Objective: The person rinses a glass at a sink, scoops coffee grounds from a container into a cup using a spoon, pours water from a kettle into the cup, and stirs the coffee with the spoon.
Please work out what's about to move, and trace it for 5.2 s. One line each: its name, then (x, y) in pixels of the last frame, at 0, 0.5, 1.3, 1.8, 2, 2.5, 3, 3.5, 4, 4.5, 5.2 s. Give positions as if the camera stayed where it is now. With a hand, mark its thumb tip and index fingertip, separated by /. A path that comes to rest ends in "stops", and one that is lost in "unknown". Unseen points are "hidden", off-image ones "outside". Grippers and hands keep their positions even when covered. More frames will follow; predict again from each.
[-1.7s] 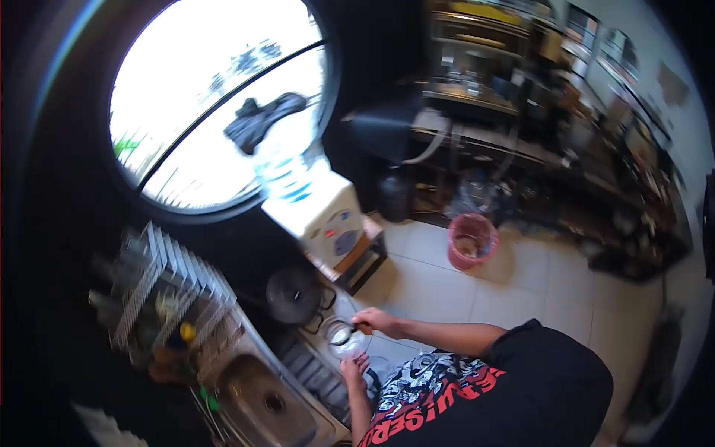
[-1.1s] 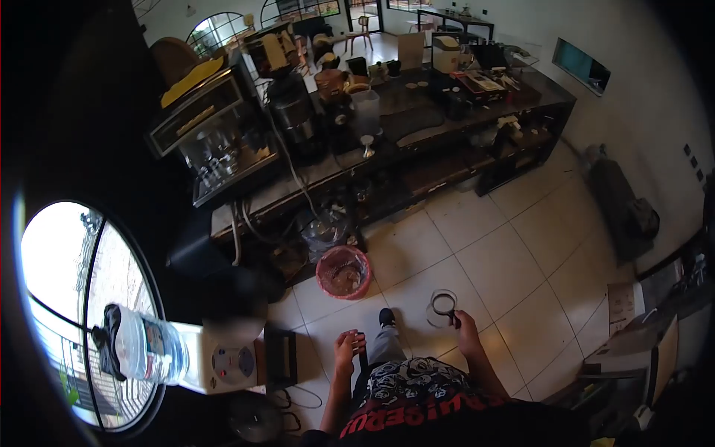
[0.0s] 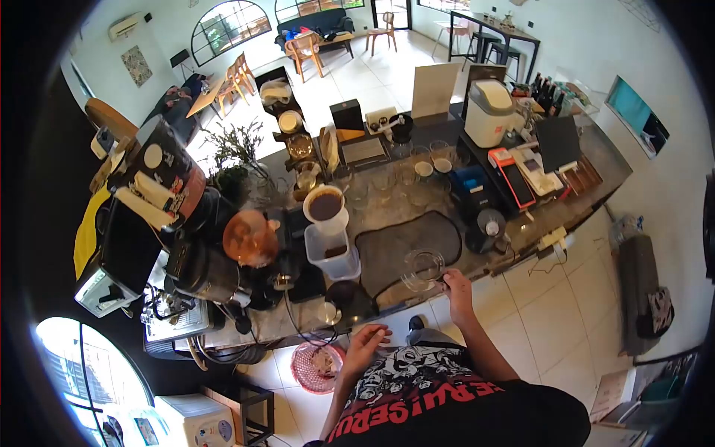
glass coffee server with black handle: (423, 270) (405, 221) hidden hidden hidden hidden (410, 222) stops
white coffee dripper cup with filter: (325, 207) (325, 207) (325, 207) (325, 206) (325, 206) (327, 204) (333, 190) (389, 182) (410, 197) (408, 203) (407, 205)
metal stirring spoon: hidden (343, 192) (343, 192) hidden hidden hidden (348, 182) (409, 171) (428, 191) (426, 197) (426, 196)
left hand: (381, 332)/(386, 327) (375, 280)/(376, 275) (323, 217)/(307, 212) (306, 184)/(292, 200) (306, 187)/(308, 206) (306, 184)/(313, 205) (314, 168)/(319, 194) (373, 157)/(373, 183) (397, 172)/(397, 197) (392, 179)/(396, 202) (380, 216)/(377, 213)
right hand: (444, 276)/(440, 280) (423, 229)/(421, 236) (396, 215)/(387, 217) (353, 178)/(339, 194) (346, 180)/(327, 202) (348, 176)/(328, 195) (355, 161)/(336, 181) (414, 152)/(392, 175) (431, 172)/(411, 191) (430, 179)/(412, 194) (429, 186)/(436, 200)

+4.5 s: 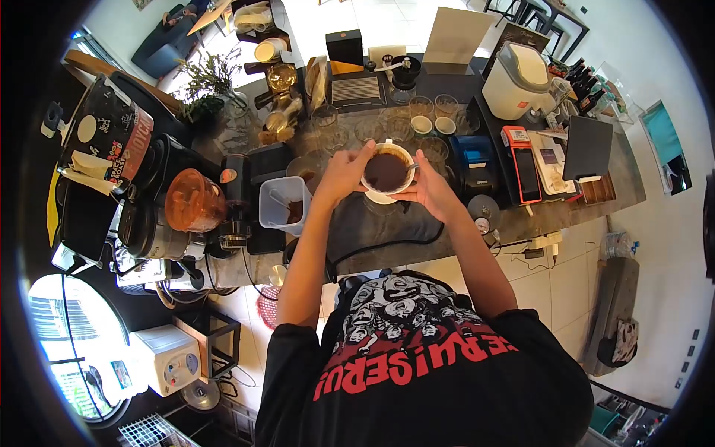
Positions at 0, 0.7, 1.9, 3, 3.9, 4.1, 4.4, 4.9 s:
clear plastic container of coffee grounds: (284, 202) (284, 202) (284, 202) (286, 206) (294, 213) stops
left hand: (371, 140)/(374, 165) (353, 178)/(351, 172) (366, 219)/(356, 203) (312, 218)/(263, 210) (317, 234)/(268, 213) stops
right hand: (421, 148)/(396, 158) (419, 155)/(424, 173) (420, 153)/(423, 174) (316, 207)/(314, 198) (314, 233)/(311, 231) (307, 225)/(299, 216) (291, 209)/(286, 203) (286, 215)/(286, 213)

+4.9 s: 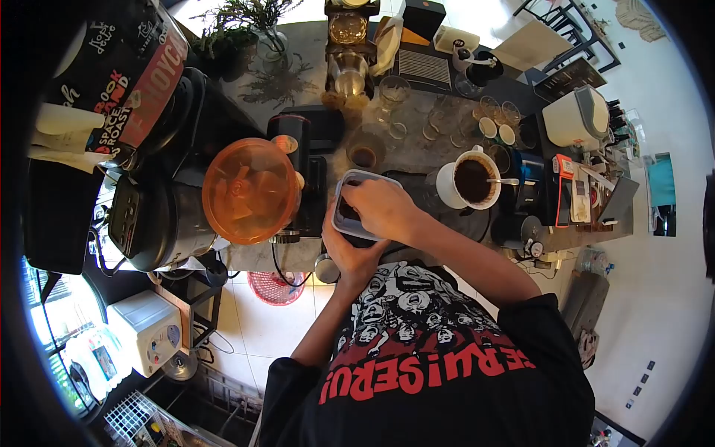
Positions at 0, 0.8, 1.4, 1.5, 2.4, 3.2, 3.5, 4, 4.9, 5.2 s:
clear plastic container of coffee grounds: (365, 205) (367, 200) (367, 199) (366, 201) (364, 201) (366, 197) (366, 196) (364, 195) (369, 191) (372, 192)
metal scooping spoon: (359, 202) (375, 207) (376, 203) (373, 203) hidden (404, 201) (490, 194) (503, 195) (353, 178) (357, 177)
left hand: (388, 232)/(333, 203) (391, 226)/(335, 197) (391, 226)/(334, 197) (390, 228)/(337, 199) (389, 227)/(337, 200) (391, 223)/(334, 196) (390, 222)/(337, 194) (387, 222)/(336, 194) (394, 223)/(327, 195) (414, 239)/(373, 228)
right hand: (356, 208)/(354, 204) (395, 201)/(399, 197) (400, 201)/(405, 197) (388, 203)/(390, 197) (361, 204)/(366, 201) (440, 198)/(446, 197) (516, 207)/(520, 207) (517, 220)/(521, 218) (520, 217)/(523, 213) (505, 177)/(502, 186)

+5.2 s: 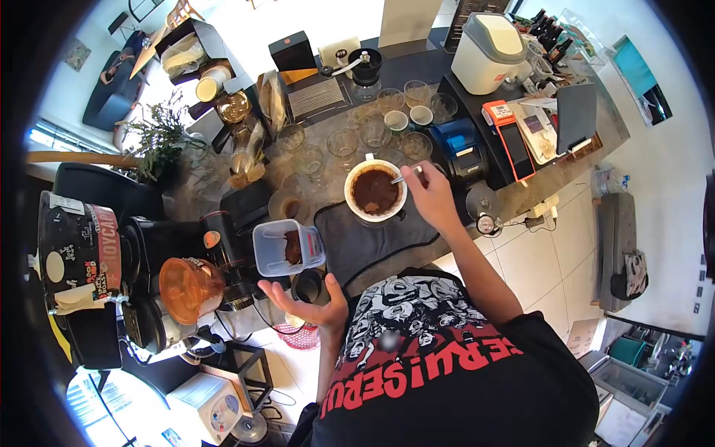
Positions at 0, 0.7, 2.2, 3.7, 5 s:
metal stirring spoon: (402, 178) (392, 188) (362, 202) (349, 197) (347, 207)
black gooseneck kettle with thermometer: (480, 205) (480, 205) (480, 205) (476, 208) (461, 160)
left hand: (326, 274)/(271, 283) (376, 237)/(345, 221) (353, 202)/(348, 211) (354, 192)/(350, 204) (357, 203)/(351, 215)
right hand: (405, 171)/(412, 178) (408, 166)/(412, 180) (505, 184)/(503, 178) (491, 217)/(492, 230) (481, 157)/(504, 162)

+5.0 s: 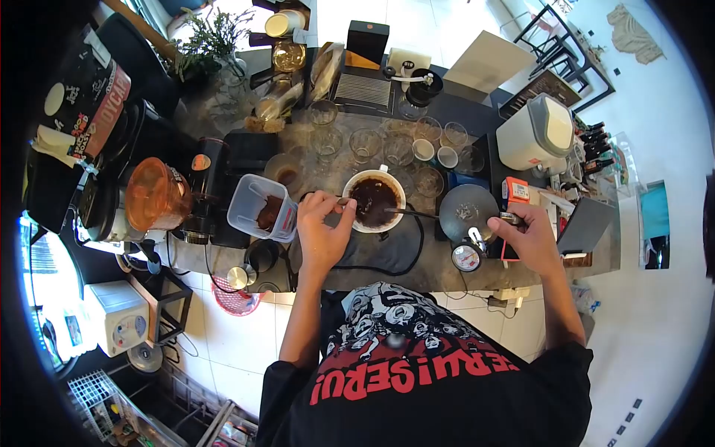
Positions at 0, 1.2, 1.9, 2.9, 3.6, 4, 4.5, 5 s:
black gooseneck kettle with thermometer: (468, 215) (461, 192) (463, 187) (461, 181) (468, 181) (486, 200) (472, 259) (462, 273)
left hand: (353, 204)/(341, 211) (344, 199)/(338, 205) (343, 198)/(336, 203) (342, 199)/(334, 207) (342, 201)/(334, 208) (340, 203)/(334, 210) (341, 206)/(339, 203) (346, 222)/(335, 201)
right hand: (488, 222)/(505, 236) (482, 192)/(503, 195) (482, 187)/(506, 191) (481, 183)/(499, 183) (482, 182)/(502, 185) (498, 202)/(511, 222) (481, 253)/(479, 269) (475, 258)/(466, 264)

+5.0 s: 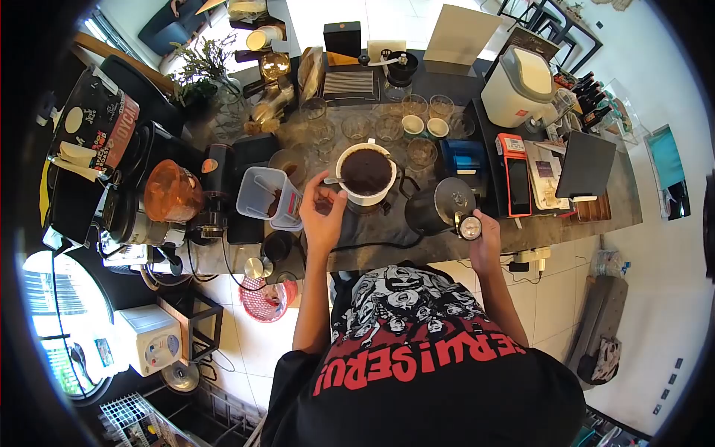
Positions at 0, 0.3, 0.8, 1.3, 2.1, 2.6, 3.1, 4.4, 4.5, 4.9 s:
metal stirring spoon: (333, 181) (333, 181) (333, 181) (333, 181) (333, 181) (334, 175) (372, 143) (380, 163) stops
left hand: (341, 192)/(330, 176) (339, 210)/(335, 197) (343, 217)/(337, 205) (350, 215)/(338, 191) stops
right hand: (478, 213)/(470, 220) (476, 220)/(474, 235) (465, 222)/(466, 242) (466, 227)/(462, 237) (340, 184)/(335, 162) (331, 188)/(331, 177) (377, 151)/(386, 152) (393, 138)/(406, 154) (391, 141)/(405, 156) (390, 145)/(401, 158)

